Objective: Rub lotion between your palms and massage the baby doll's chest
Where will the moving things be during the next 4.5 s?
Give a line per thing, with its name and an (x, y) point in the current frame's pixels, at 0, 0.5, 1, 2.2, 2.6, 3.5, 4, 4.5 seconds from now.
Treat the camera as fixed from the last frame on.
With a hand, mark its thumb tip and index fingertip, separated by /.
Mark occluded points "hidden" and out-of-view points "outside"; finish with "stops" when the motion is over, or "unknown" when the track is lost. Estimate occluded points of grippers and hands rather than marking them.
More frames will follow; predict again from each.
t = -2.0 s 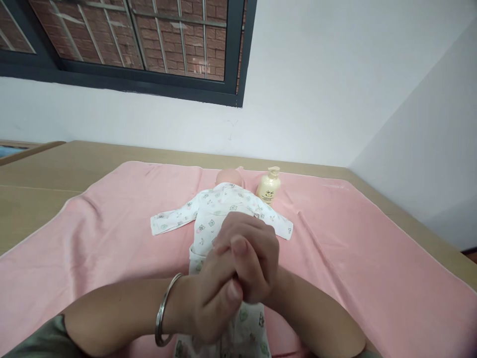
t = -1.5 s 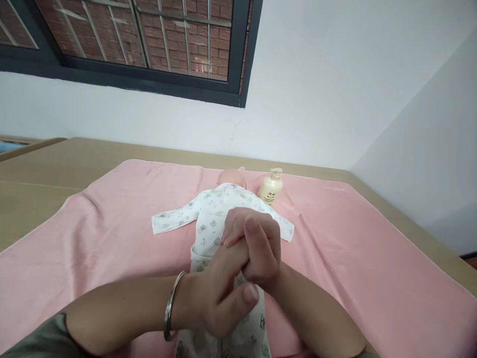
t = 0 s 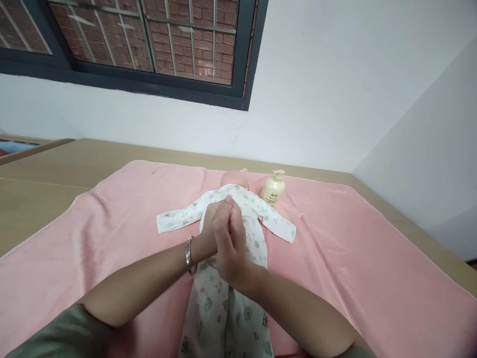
left hand: (237, 204)/(234, 221) (235, 190)/(229, 210) (231, 192)/(228, 205) (225, 193)/(232, 191) (225, 193)/(230, 189) (230, 197)/(227, 194) (231, 200)/(229, 197) (228, 195)/(225, 198)
right hand: (216, 219)/(224, 224) (221, 207)/(227, 221) (218, 203)/(222, 214) (229, 203)/(233, 190) (228, 199)/(232, 186) (238, 200)/(237, 194) (238, 196)/(240, 194) (236, 196)/(238, 192)

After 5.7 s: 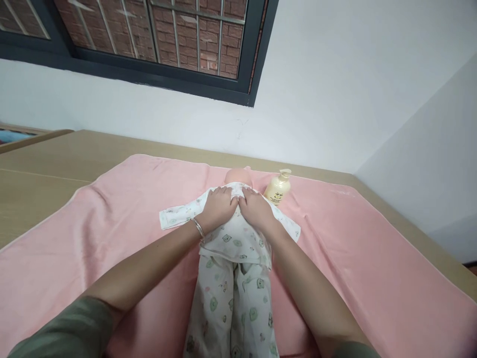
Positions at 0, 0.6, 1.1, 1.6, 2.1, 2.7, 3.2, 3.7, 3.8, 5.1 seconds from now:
left hand: (235, 196)/(232, 196) (235, 196)/(232, 193) (234, 196)/(232, 192) (236, 199)/(233, 196) (234, 196)/(231, 196) (235, 196)/(230, 194) (231, 194)/(232, 187) (231, 194)/(234, 188) (231, 194)/(234, 188) (254, 164)/(274, 172)
right hand: (240, 196)/(242, 190) (241, 197)/(245, 197) (241, 194)/(242, 187) (241, 194)/(241, 189) (242, 200)/(242, 202) (241, 197)/(244, 192) (242, 193)/(244, 180) (243, 195)/(240, 183) (244, 195)/(240, 183) (283, 178)/(276, 171)

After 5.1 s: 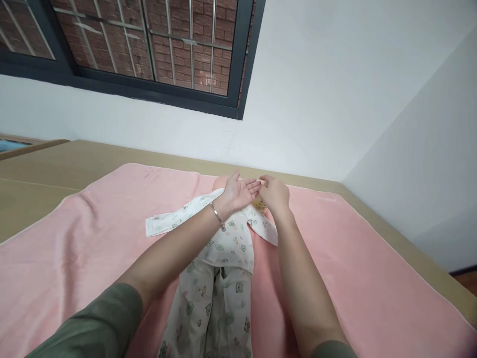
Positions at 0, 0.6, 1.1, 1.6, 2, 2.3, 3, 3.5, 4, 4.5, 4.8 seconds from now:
left hand: (238, 171)/(257, 179) (220, 176)/(239, 185) (213, 178)/(239, 180) (231, 201)/(262, 202) (209, 186)/(248, 205) unknown
right hand: (265, 185)/(259, 178) (264, 185)/(260, 177) (216, 200)/(216, 174) (199, 241)/(217, 179) (153, 282)/(182, 209) (169, 280)/(181, 201) unknown

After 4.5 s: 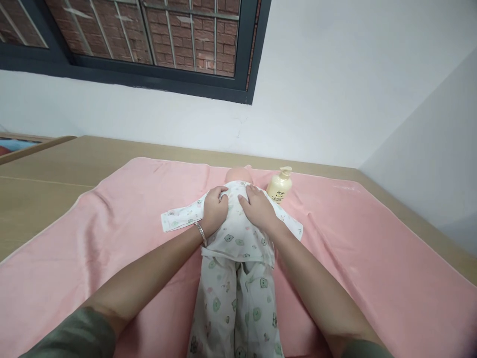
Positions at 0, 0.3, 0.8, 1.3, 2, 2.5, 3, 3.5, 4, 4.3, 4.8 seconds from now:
left hand: (224, 195)/(228, 190) (225, 194)/(230, 189) (232, 194)/(231, 188) (233, 195)/(231, 197) (236, 195)/(233, 196) (235, 196)/(232, 193) (234, 193)/(232, 196) (237, 198)/(235, 197) (235, 195)/(232, 187) (235, 197)/(231, 190) (234, 193)/(230, 197)
right hand: (239, 196)/(243, 186) (234, 203)/(231, 192) (239, 199)/(245, 189) (240, 195)/(245, 186) (243, 195)/(244, 187) (240, 196)/(243, 185) (240, 200)/(240, 191) (242, 195)/(245, 186) (241, 197)/(241, 188) (241, 196)/(243, 185) (240, 201)/(241, 192)

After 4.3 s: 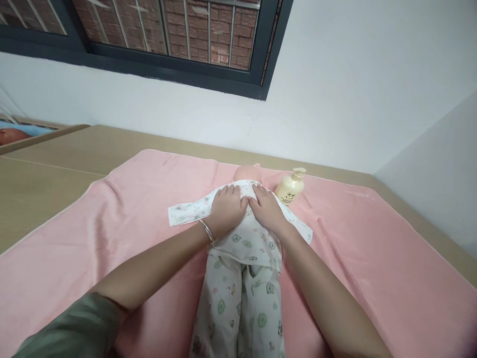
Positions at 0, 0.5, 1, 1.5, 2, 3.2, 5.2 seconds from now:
left hand: (245, 196)/(240, 188) (244, 192)/(239, 196) (245, 197)/(241, 192) (245, 195)/(242, 191) (242, 195)/(243, 188) (270, 173)/(284, 172) (204, 265)/(253, 182)
right hand: (250, 195)/(252, 184) (249, 200)/(250, 192) (250, 195)/(253, 185) (251, 195)/(249, 187) (255, 195)/(251, 186) (297, 173)/(300, 158) unknown

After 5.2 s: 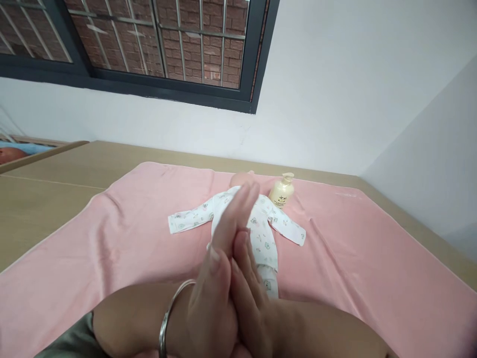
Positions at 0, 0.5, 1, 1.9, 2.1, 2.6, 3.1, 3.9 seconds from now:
left hand: (206, 241)/(240, 184) (230, 183)/(235, 177) (232, 195)/(236, 192) (239, 200)/(239, 191) (239, 200)/(235, 193) (242, 208)/(240, 199) (238, 201)/(234, 193) (237, 201)/(235, 198)

